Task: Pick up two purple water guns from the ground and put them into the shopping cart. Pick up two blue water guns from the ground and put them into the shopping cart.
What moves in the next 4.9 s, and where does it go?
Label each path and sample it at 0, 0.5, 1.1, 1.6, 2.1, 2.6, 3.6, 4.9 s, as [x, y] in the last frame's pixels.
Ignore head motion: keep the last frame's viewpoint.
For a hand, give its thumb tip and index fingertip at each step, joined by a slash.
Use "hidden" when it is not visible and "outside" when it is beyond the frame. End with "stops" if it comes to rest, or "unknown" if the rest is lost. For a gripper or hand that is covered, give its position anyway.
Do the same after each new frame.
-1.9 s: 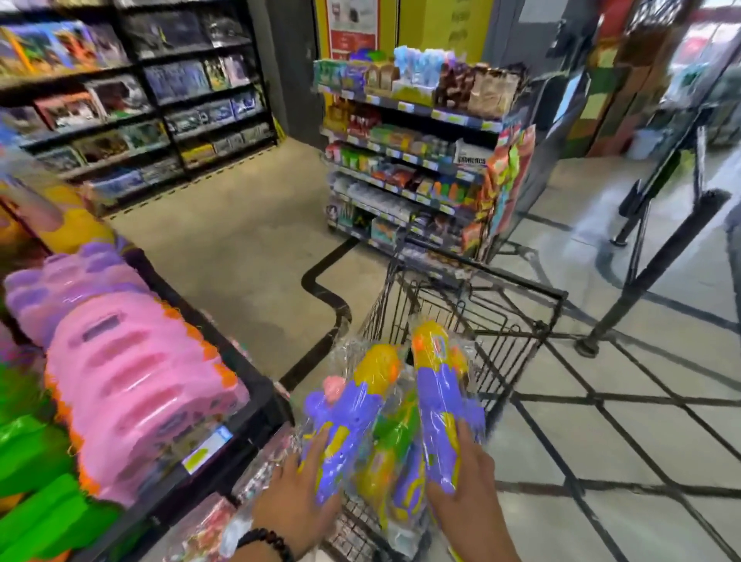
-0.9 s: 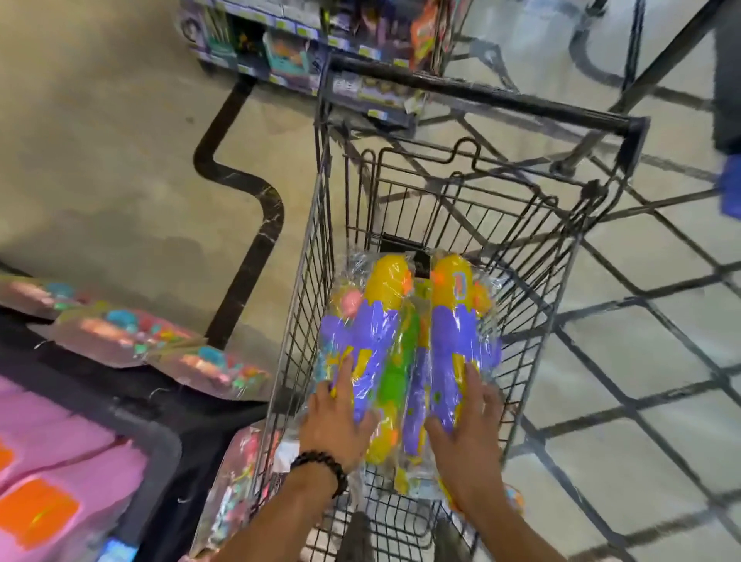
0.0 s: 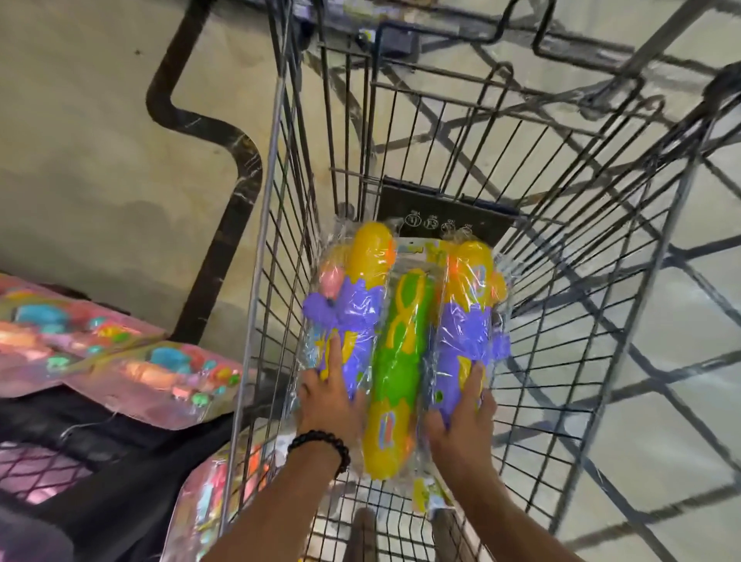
purple and yellow water gun: [359, 315] [356, 300] [353, 405] [353, 405] hidden hidden hidden hidden
purple and yellow water gun: [463, 333] [466, 329] [500, 388] [500, 388] hidden hidden hidden hidden
left hand: [361, 387]/[328, 335] [377, 369]/[348, 315] [521, 465]/[472, 335] unknown
right hand: [436, 409]/[478, 363] [451, 376]/[491, 320] [681, 378]/[662, 246] unknown

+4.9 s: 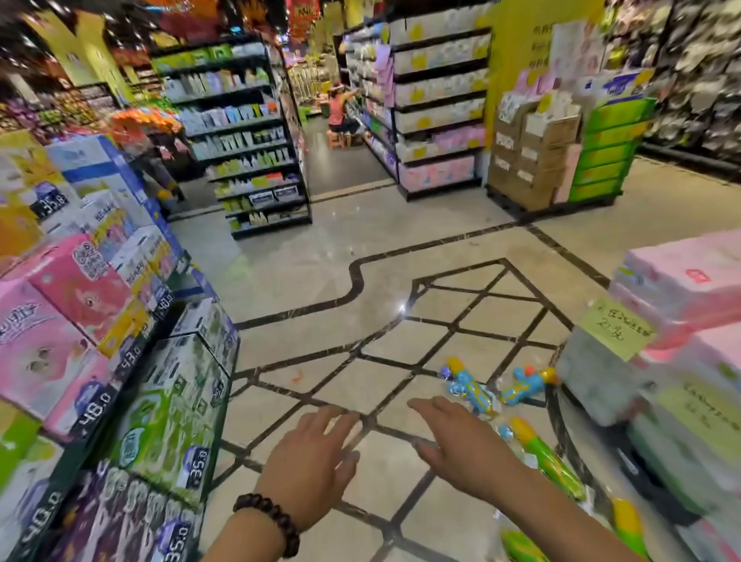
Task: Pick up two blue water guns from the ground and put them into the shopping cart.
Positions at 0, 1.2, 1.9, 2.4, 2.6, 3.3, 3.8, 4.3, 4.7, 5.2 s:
blue water gun with purple bird: [469, 388] [469, 388] [469, 388] [469, 388] [469, 388] [469, 388] [470, 390] [467, 390] [462, 383] [471, 360]
blue and yellow water gun: [478, 449] [478, 449] [478, 449] [478, 449] [478, 449] [478, 449] [479, 450] [477, 453] [464, 442] [466, 414]
left hand: [357, 456]/[359, 420] [391, 238]/[401, 230] [460, 217]/[473, 213] [488, 259]/[506, 257] [490, 290]/[508, 288] [462, 367]/[476, 370] [458, 382]/[478, 386] [459, 384]/[481, 387] [455, 379]/[479, 378] [466, 360]/[489, 352]
right hand: [415, 441]/[409, 404] [424, 255]/[432, 246] [489, 242]/[503, 238] [497, 293]/[516, 299] [492, 326]/[508, 334] [460, 405]/[472, 414] [462, 422]/[479, 436] [459, 430]/[482, 437] [452, 420]/[473, 430] [453, 392]/[474, 404]

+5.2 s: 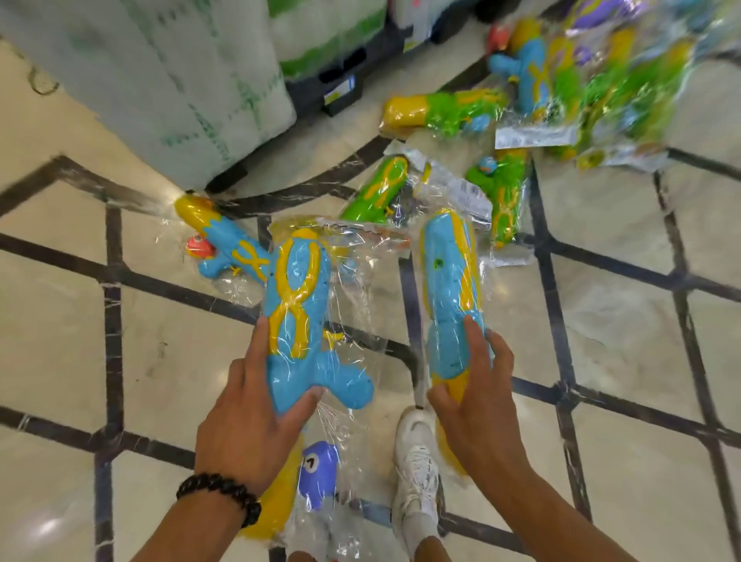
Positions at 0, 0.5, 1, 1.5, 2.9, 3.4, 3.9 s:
blue water gun with purple bird: [293, 371] [226, 293] hidden hidden hidden hidden hidden
blue and yellow water gun: [454, 336] outside hidden hidden hidden hidden hidden
left hand: [320, 390]/[263, 320] [293, 408]/outside unknown
right hand: [437, 391]/[466, 320] [695, 445]/outside unknown

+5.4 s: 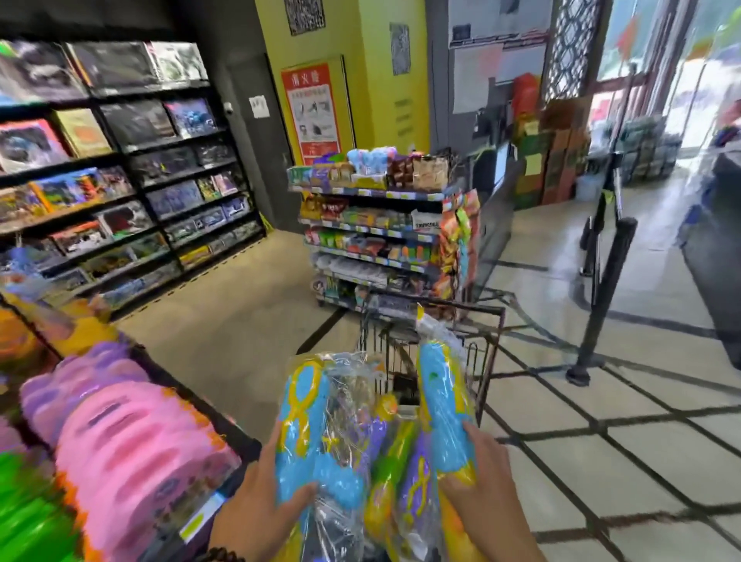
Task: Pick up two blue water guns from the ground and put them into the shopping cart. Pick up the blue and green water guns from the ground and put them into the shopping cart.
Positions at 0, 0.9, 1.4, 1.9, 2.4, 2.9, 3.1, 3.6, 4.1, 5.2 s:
blue water gun with purple bird: [298, 463] [368, 398] [382, 426] [395, 434] [388, 421] [385, 426] [385, 426] hidden hidden hidden
blue and yellow water gun: [449, 446] [422, 408] [422, 433] [435, 440] [424, 429] [430, 441] [430, 441] hidden hidden hidden
left hand: [319, 482]/[277, 419] [377, 405]/[363, 377] [390, 430]/[376, 405] [402, 438]/[386, 412] [393, 428]/[387, 403] [388, 375]/[389, 361] [405, 349]/[406, 328] [547, 340]/[566, 311] outside unknown
right hand: [443, 486]/[460, 423] [411, 430]/[432, 405] [407, 449]/[429, 429] [419, 457]/[444, 441] [412, 440]/[434, 419] [412, 386]/[428, 364] [434, 359]/[449, 337] [574, 365]/[616, 334] unknown

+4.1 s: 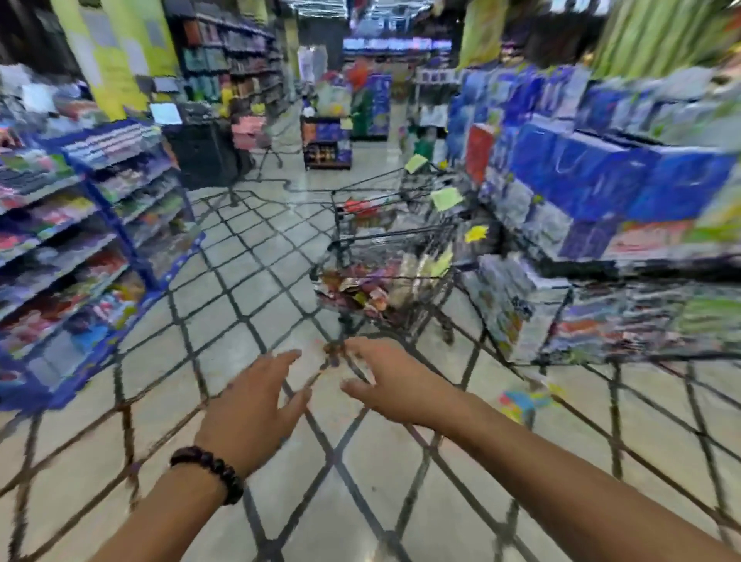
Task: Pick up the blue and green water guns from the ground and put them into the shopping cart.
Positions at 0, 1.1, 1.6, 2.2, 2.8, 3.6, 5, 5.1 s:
left hand: [303, 386]/[294, 349] [723, 336]/[725, 315] [722, 296]/[729, 284] [723, 291]/[726, 284] [688, 289]/[686, 281] [637, 330]/[634, 323] [526, 419]/[531, 402] [525, 417]/[532, 401]
right hand: [334, 380]/[336, 341] outside outside outside outside [740, 411]/outside [601, 508]/[616, 519] [603, 505]/[618, 518]

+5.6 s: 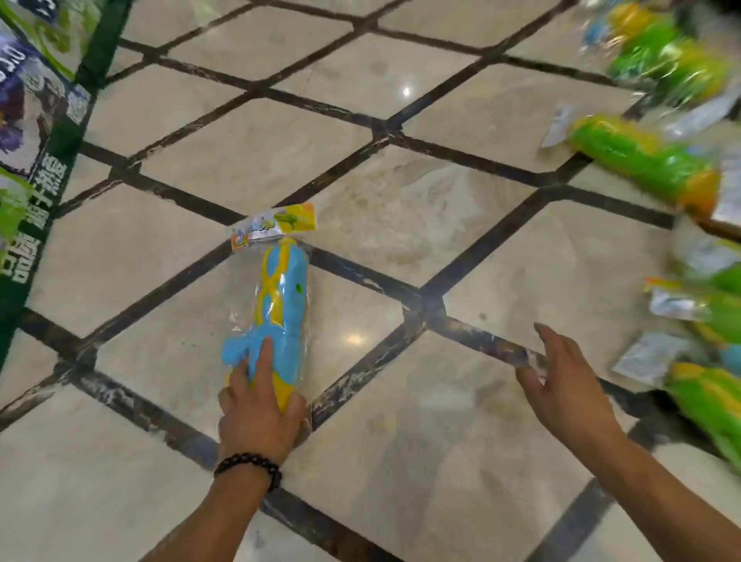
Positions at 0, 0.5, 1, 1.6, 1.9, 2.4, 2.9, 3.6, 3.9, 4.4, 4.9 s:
blue water gun with red bird: [276, 336] [487, 303] [504, 328] [499, 296] [518, 237] outside hidden hidden hidden hidden hidden
green and yellow water gun: [712, 408] [712, 408] outside outside outside hidden hidden hidden hidden hidden hidden
left hand: [300, 399]/[266, 342] [501, 379]/[509, 312] [517, 409]/[535, 338] [509, 380]/[530, 304] [530, 322]/[558, 233] unknown
right hand: [519, 363]/[537, 328] [732, 444]/outside [737, 465]/outside [702, 448]/outside [722, 399]/outside unknown

